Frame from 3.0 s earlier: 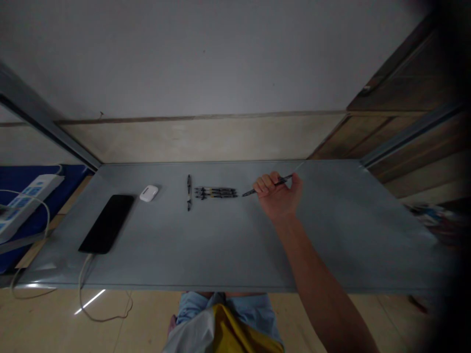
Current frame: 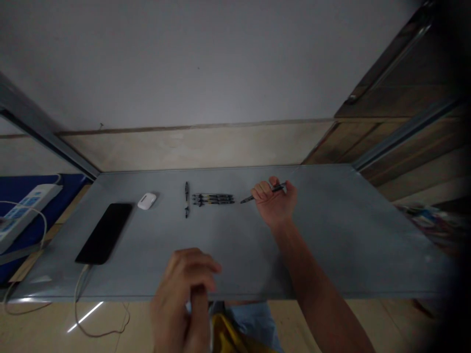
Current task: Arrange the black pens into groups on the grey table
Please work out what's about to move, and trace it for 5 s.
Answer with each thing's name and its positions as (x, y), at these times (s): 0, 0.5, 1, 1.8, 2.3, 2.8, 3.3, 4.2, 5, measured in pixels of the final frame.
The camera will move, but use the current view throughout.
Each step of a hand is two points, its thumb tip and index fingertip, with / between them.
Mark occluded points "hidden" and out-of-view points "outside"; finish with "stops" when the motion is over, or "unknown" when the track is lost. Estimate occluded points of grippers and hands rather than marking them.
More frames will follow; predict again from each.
right hand: (289, 176)/(280, 187) (288, 175)/(278, 186) (277, 175)/(270, 188) (281, 176)/(273, 189) (281, 176)/(272, 189) (283, 176)/(273, 190) (282, 176)/(273, 189) (280, 176)/(272, 191) (276, 178)/(269, 192)

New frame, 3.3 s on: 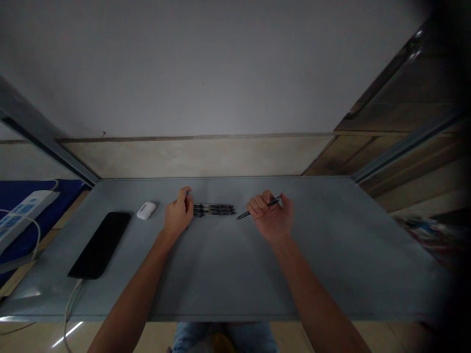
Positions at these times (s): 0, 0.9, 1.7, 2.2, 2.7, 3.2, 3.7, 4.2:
black gel pen: (260, 207) (260, 206) (257, 208) (248, 209) (227, 201) (211, 204) (178, 201) (178, 209)
left hand: (190, 198)/(190, 190) (191, 199)/(193, 194) (213, 225)/(222, 220) (232, 231)/(228, 225) (211, 203)/(212, 201) (213, 205)/(212, 211) (180, 194)/(179, 196) (182, 203)/(177, 201)
right hand: (284, 191)/(275, 204) (282, 190)/(274, 205) (278, 192)/(271, 206) (272, 190)/(256, 204) (244, 197)/(240, 205) (217, 223)/(223, 226) (228, 209)/(226, 219) (229, 208)/(227, 219)

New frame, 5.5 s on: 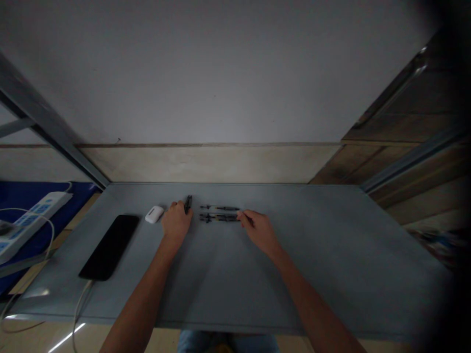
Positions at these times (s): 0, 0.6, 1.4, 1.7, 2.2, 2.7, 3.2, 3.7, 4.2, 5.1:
black gel pen: (221, 220) (221, 220) (226, 220) (227, 222) (225, 222) (228, 219) (229, 219) (230, 219) (229, 215) (230, 212)
left hand: (190, 208)/(184, 209) (192, 205)/(184, 198) (222, 223)/(223, 220) (225, 225)/(224, 222) (226, 224)/(226, 225) (225, 222)/(225, 223) (224, 222)/(225, 222) (226, 223)/(223, 222) (220, 218)/(216, 223) (217, 213)/(209, 220)
right hand: (238, 214)/(237, 222) (236, 221)/(235, 221) (231, 225)/(226, 220) (230, 225)/(224, 223) (231, 226)/(223, 222) (232, 221)/(231, 220) (231, 224)/(228, 215) (231, 223)/(228, 219) (239, 217)/(235, 211) (247, 208)/(247, 205)

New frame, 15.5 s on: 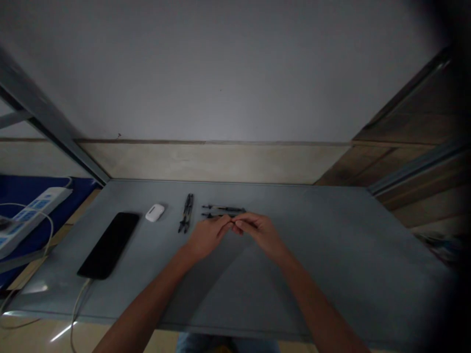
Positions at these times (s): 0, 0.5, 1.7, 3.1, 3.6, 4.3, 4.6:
black gel pen: (234, 221) (251, 220) (235, 222) (235, 229) (234, 221) (234, 222) (233, 226)
left hand: (231, 225)/(231, 226) (225, 217)/(225, 217) (230, 226)/(228, 221) (236, 232)/(233, 224) (233, 227)/(229, 220) (231, 225)/(227, 226) (234, 230)/(230, 224)
right hand: (237, 221)/(232, 218) (249, 221)/(251, 219) (238, 220)/(234, 216) (236, 219)/(241, 229) (237, 220)/(232, 218) (235, 220)/(236, 228) (236, 222)/(240, 234)

